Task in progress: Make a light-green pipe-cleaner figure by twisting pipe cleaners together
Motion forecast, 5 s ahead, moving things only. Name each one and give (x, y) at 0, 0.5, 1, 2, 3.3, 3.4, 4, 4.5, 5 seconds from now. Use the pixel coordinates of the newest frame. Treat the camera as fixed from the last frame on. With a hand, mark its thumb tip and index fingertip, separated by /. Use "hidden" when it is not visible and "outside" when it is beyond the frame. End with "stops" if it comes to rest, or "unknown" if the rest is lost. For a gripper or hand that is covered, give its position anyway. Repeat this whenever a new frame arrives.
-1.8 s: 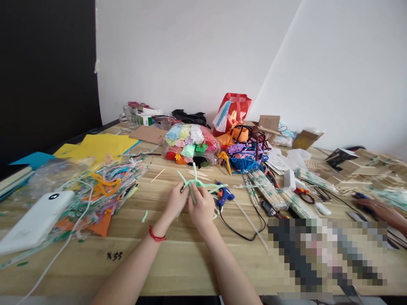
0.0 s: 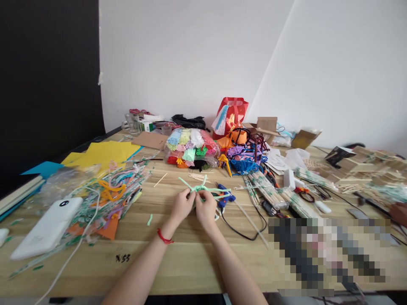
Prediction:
light-green pipe-cleaner figure: (196, 191) (197, 192) (195, 193) (188, 195) (191, 200) (190, 201) (188, 203) (191, 199) (192, 200)
left hand: (195, 193)/(196, 196) (196, 194)/(198, 198) (191, 188)/(191, 191) (185, 183)/(187, 183) (186, 187)/(187, 189) (184, 186)/(185, 188) (183, 183)/(184, 185) (186, 185)/(183, 190) (191, 192)/(189, 190)
right hand: (198, 194)/(195, 196) (199, 193)/(196, 194) (197, 194)/(193, 192) (194, 201)/(198, 184) (191, 202)/(190, 194) (189, 202)/(188, 196) (187, 199)/(187, 199) (188, 197)/(188, 195) (194, 197)/(194, 196)

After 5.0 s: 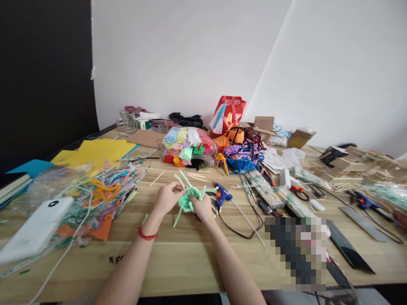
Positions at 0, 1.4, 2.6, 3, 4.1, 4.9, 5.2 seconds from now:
light-green pipe-cleaner figure: (189, 199) (189, 197) (196, 190) (194, 191) (179, 187) stops
left hand: (188, 190)/(186, 189) (183, 184)/(180, 187) (193, 189)/(194, 190) (193, 190)/(197, 188) (179, 182)/(179, 179) (177, 188)/(180, 179) (175, 193)/(180, 178)
right hand: (191, 196)/(191, 195) (190, 200)/(187, 194) (198, 191)/(198, 185) (194, 192)/(196, 189) (181, 203)/(179, 204) (187, 196)/(186, 195) (187, 197)/(185, 195)

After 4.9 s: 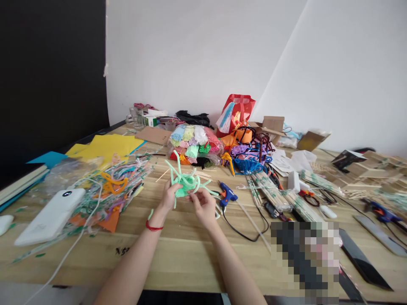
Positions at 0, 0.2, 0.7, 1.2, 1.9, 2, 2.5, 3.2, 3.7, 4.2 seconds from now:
left hand: (182, 186)/(186, 177) (180, 190)/(185, 176) (181, 195)/(189, 178) (183, 194)/(187, 183) (184, 189)/(185, 184) (187, 186)/(185, 182) (186, 184)/(186, 179) (183, 183)/(180, 178) (190, 183)/(189, 179) (189, 185)/(187, 181)
right hand: (192, 195)/(191, 194) (192, 195)/(190, 194) (191, 196)/(191, 196) (189, 198)/(188, 200) (189, 197)/(186, 205) (188, 197)/(188, 197) (189, 196)/(188, 191) (193, 202)/(188, 200) (194, 193)/(192, 194) (193, 197)/(190, 198)

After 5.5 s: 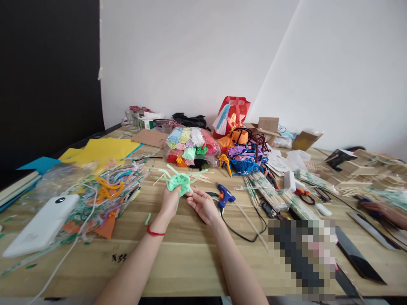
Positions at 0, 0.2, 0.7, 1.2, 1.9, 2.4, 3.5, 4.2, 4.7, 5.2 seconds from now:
light-green pipe-cleaner figure: (180, 184) (189, 183) (200, 188) (201, 187) (202, 189) (201, 188) (201, 191) (207, 189) (204, 189) (202, 190)
left hand: (182, 185)/(182, 179) (190, 187)/(190, 182) (195, 187)/(192, 181) (193, 185)/(191, 183) (189, 185)/(191, 181) (188, 183)/(190, 186) (188, 187)/(190, 191) (196, 198)/(197, 199) (193, 202)/(192, 203) (198, 192)/(196, 191)
right hand: (193, 195)/(191, 189) (192, 194)/(193, 187) (200, 191)/(203, 186) (203, 186)/(200, 184) (201, 192)/(204, 185) (200, 191)/(202, 185) (201, 191)/(201, 188) (208, 188)/(208, 186) (209, 192)/(207, 188) (204, 191)/(203, 186)

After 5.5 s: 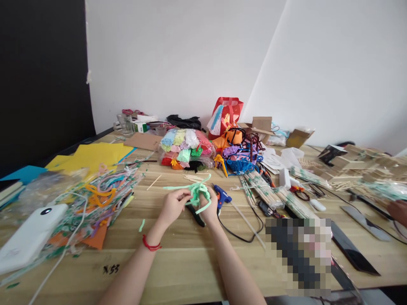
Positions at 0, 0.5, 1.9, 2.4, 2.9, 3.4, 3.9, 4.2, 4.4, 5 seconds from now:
light-green pipe-cleaner figure: (198, 193) (196, 193) (203, 189) (205, 189) (199, 189) (198, 191) (199, 188) (192, 190) (187, 189) (189, 193)
left hand: (192, 197)/(192, 197) (190, 200)/(194, 202) (185, 199)/(186, 197) (173, 192)/(170, 189) (190, 193)/(195, 187) (191, 197)/(191, 191) (189, 189)/(190, 188) (188, 191)/(191, 191) (181, 188)/(184, 189) (188, 197)/(191, 192)
right hand: (200, 194)/(200, 189) (200, 198)/(199, 186) (203, 191)/(205, 187) (205, 190)/(207, 187) (199, 192)/(201, 188) (205, 186)/(201, 184) (199, 191)/(202, 183) (191, 202)/(195, 185) (203, 198)/(195, 186) (199, 189)/(195, 189)

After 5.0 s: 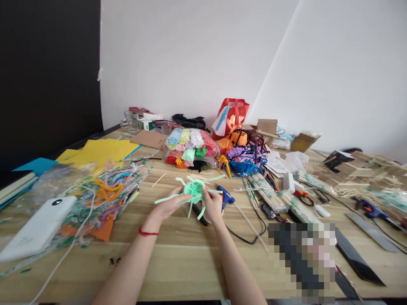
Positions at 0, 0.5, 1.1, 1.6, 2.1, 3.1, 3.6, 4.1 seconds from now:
light-green pipe-cleaner figure: (193, 191) (192, 190) (191, 189) (196, 195) (197, 193) (193, 193) (197, 198) (192, 195)
left hand: (193, 195)/(196, 190) (189, 189)/(189, 185) (188, 189)/(189, 188) (192, 195)/(192, 202) (195, 196)/(193, 202) (191, 193)/(191, 199) (197, 198)/(199, 199) (189, 194)/(185, 203)
right hand: (203, 188)/(199, 187) (201, 191)/(200, 194) (200, 191)/(201, 188) (201, 195)/(200, 196) (200, 195)/(197, 197) (199, 191)/(196, 197) (204, 191)/(203, 201) (201, 193)/(198, 199)

